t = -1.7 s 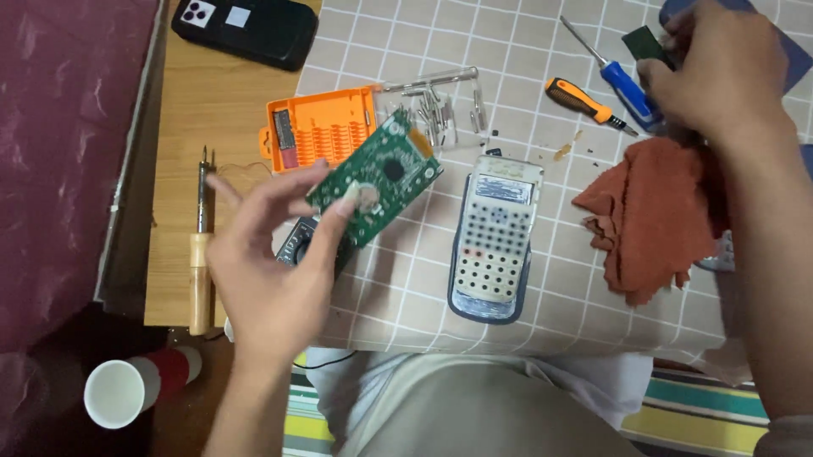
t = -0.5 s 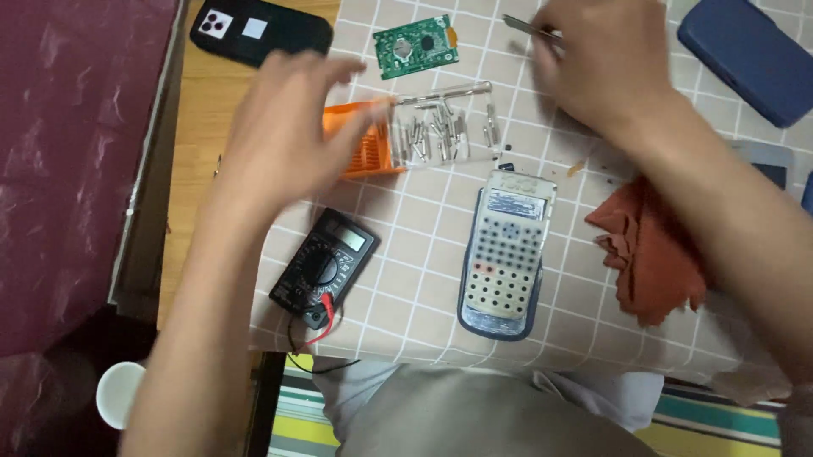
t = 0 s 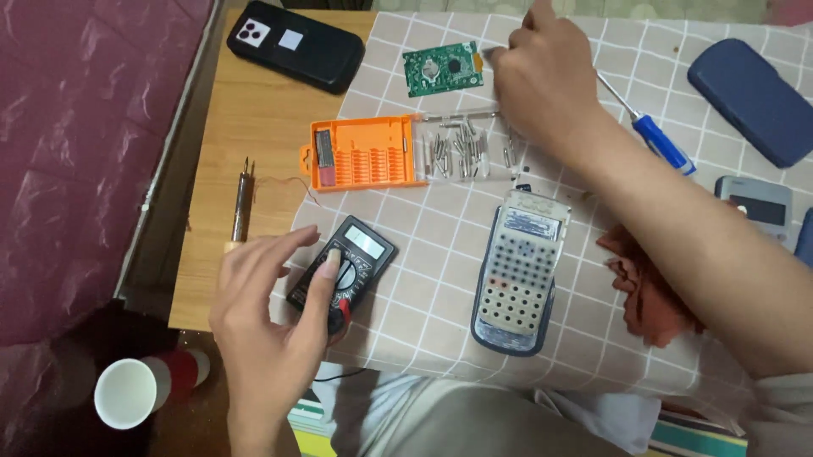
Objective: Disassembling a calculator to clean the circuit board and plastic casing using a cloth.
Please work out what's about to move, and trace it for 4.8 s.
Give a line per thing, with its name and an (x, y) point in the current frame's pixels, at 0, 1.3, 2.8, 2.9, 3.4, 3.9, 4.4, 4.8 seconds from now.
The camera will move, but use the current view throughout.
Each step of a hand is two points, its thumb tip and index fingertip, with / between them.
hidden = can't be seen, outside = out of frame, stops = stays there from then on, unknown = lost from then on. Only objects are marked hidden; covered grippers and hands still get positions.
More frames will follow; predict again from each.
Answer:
dotted rubber keypad membrane: (518, 284) (518, 284) (518, 284) (520, 285) (518, 289) (515, 321) (575, 259) (504, 284)
left hand: (332, 260)/(319, 236) (519, 305)/(497, 263) (540, 330)/(495, 262) (541, 329)/(495, 262) (540, 329)/(494, 261) (510, 329)/(492, 261) (543, 330)/(494, 261) (482, 278)/(527, 253)
right hand: (515, 70)/(506, 66) (541, 254)/(555, 203) (536, 250)/(541, 245) (536, 251)/(540, 245) (535, 258)/(535, 244) (537, 339)/(532, 322) (626, 256)/(639, 257) (529, 347)/(529, 324)

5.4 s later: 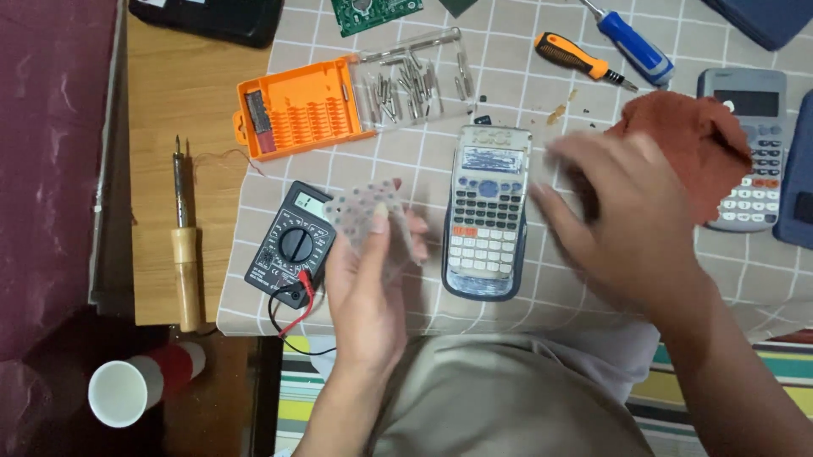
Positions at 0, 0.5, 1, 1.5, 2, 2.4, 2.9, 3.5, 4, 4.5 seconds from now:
dotted rubber keypad membrane: (372, 226) (457, 276) (450, 285) (455, 195) (469, 203) (469, 199) (482, 191) (490, 188) (488, 179) (475, 173)
white calculator front casing: (488, 203) (486, 199) (494, 147) (501, 124) (510, 107) (505, 108) (503, 120) (504, 119) (498, 115) (512, 105)
bunch of small calculator buttons: (485, 226) (490, 223) (499, 177) (501, 157) (506, 144) (504, 142) (504, 147) (505, 143) (503, 134) (506, 122)
left hand: (382, 221)/(401, 202) (515, 299)/(452, 231) (496, 286)/(445, 222) (543, 237)/(431, 142) (538, 219)/(439, 147) (526, 208)/(440, 143) (549, 189)/(443, 103) (535, 169)/(456, 136) (532, 163)/(456, 122) (523, 175)/(453, 133)
right hand: (534, 191)/(547, 162) (515, 150)/(539, 127) (543, 93)/(574, 71) (559, 67)/(589, 34) (565, 59)/(603, 18) (561, 62)/(597, 0) (550, 85)/(587, 62) (539, 82)/(579, 145) (534, 103)/(556, 112) (552, 97)/(571, 103)

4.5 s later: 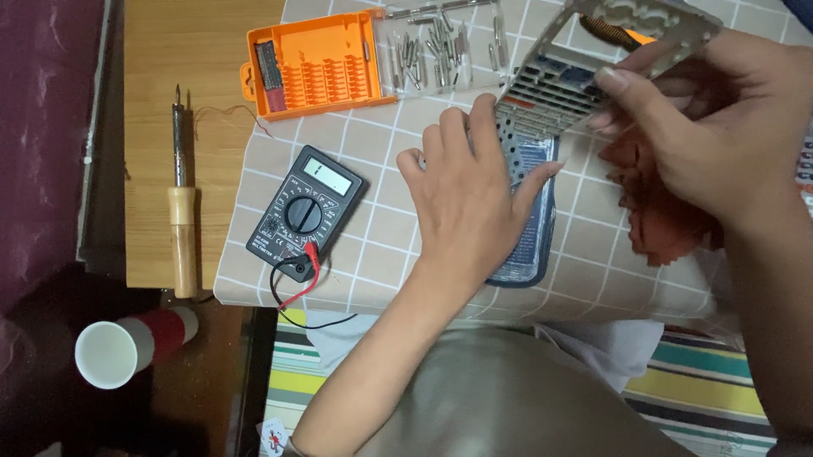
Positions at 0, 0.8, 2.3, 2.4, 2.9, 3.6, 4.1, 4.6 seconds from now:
white calculator front casing: (578, 71) (561, 53) (552, 64) (546, 62) (566, 56) (561, 53) (562, 40) (582, 22)
bunch of small calculator buttons: (549, 96) (542, 78) (530, 90) (530, 87) (526, 102) (528, 112) stops
left hand: (559, 157)/(488, 104) (556, 153)/(477, 98) (558, 148)/(469, 84) (558, 148)/(470, 84) (557, 147)/(471, 82) (554, 148)/(484, 102) stops
right hand: (602, 72)/(623, 80) (600, 38)/(613, 47) (577, 61)/(582, 79) (581, 45)/(592, 77) (589, 58)/(594, 67) (600, 45)/(605, 60) (620, 34)/(614, 49) (655, 1)/(650, 17)

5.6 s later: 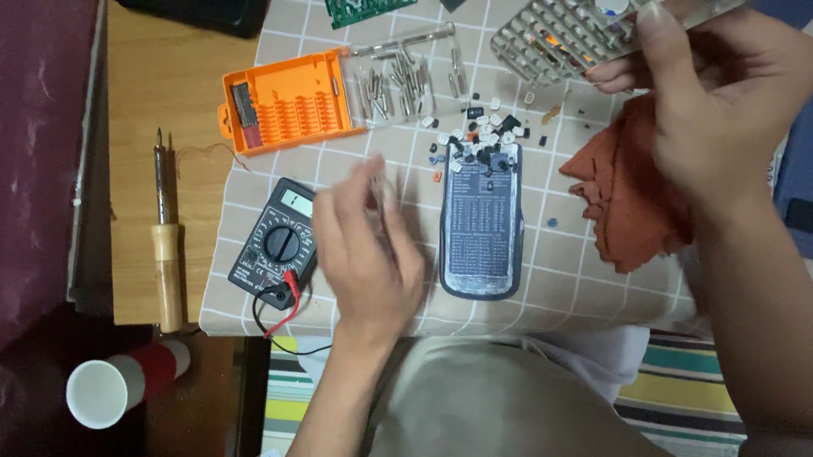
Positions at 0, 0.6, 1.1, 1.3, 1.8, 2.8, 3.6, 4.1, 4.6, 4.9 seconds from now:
dotted rubber keypad membrane: (381, 197) (398, 211) (428, 215) (426, 228) (396, 229) stops
white calculator front casing: (584, 28) (567, 38) (655, 16) (663, 30) (652, 41) (614, 63) (637, 59) (635, 148) (638, 126) (638, 126)
blue calculator cover with printed label: (481, 220) (481, 220) (481, 220) (481, 220) (492, 178) (501, 224) (504, 219) (487, 227) (483, 249) (483, 248)
bunch of small calculator buttons: (483, 135) (483, 135) (483, 135) (483, 135) (483, 135) (504, 133) (502, 129) stops
left hand: (385, 195)/(374, 161) (373, 239)/(392, 232) (428, 250)/(422, 228) (434, 269)/(416, 232) (568, 220)/(559, 218) (502, 175)/(504, 162) (557, 251)/(515, 179) (524, 294)/(485, 231) (527, 318)/(474, 238) (503, 266)/(442, 189)
right hand: (646, 10)/(635, 39) (597, 32)/(592, 62) outside outside (730, 1)/(741, 25) (696, 20)/(689, 58) (712, 13)/(719, 43) (675, 104)/(693, 93) (507, 144)/(517, 119) (507, 146)/(512, 131)

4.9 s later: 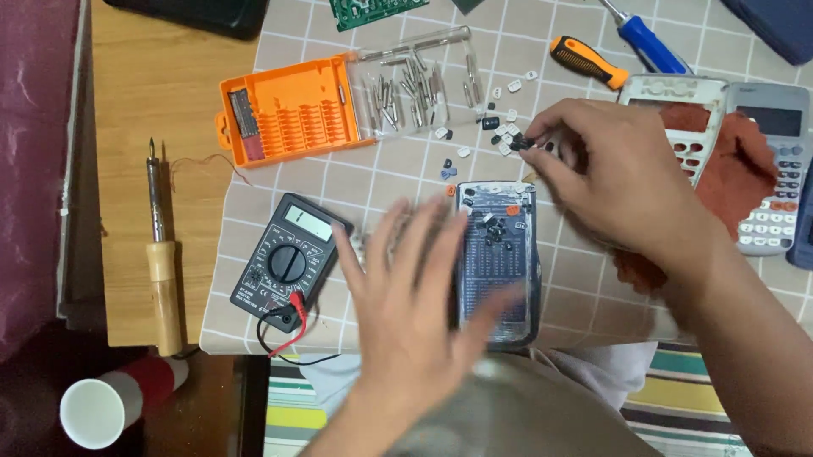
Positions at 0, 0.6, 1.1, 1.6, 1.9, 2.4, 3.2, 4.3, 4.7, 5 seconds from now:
bunch of small calculator buttons: (513, 140) (498, 213) stops
left hand: (525, 290)/(462, 211) (450, 175)/(462, 153) (489, 210)/(491, 193) (450, 206)/(456, 190) (457, 204)/(455, 198) (430, 191)/(426, 161) (472, 207)/(472, 193) (448, 153)/(427, 155) (460, 142)/(436, 148) (440, 164)/(440, 151)
right hand: (525, 158)/(531, 142) (558, 163)/(557, 134) (553, 169)/(549, 167) (565, 225)/(555, 198) (566, 217)/(553, 208) (580, 221)/(566, 206) (549, 213)/(541, 187) (495, 165)/(516, 97) (486, 163)/(484, 144) (502, 157)/(491, 151)

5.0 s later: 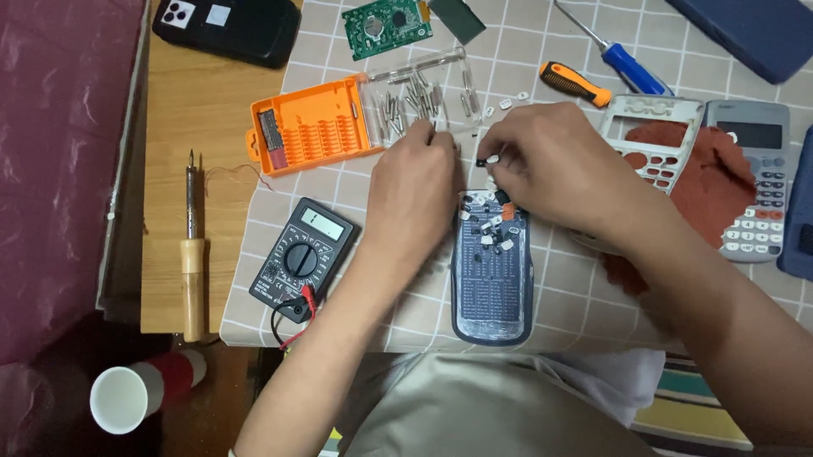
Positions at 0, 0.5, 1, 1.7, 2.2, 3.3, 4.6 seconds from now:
left hand: (440, 173)/(439, 161) (460, 224)/(459, 207) (446, 208)/(452, 194) (463, 218)/(463, 208) (426, 196)/(421, 185) (492, 179)/(486, 181) (456, 189)/(480, 175)
right hand: (494, 165)/(484, 161) (506, 222)/(485, 199) (491, 135)/(501, 96) (506, 138)/(502, 141) (513, 161)/(509, 138) (544, 185)/(522, 181) (505, 199)/(507, 189)

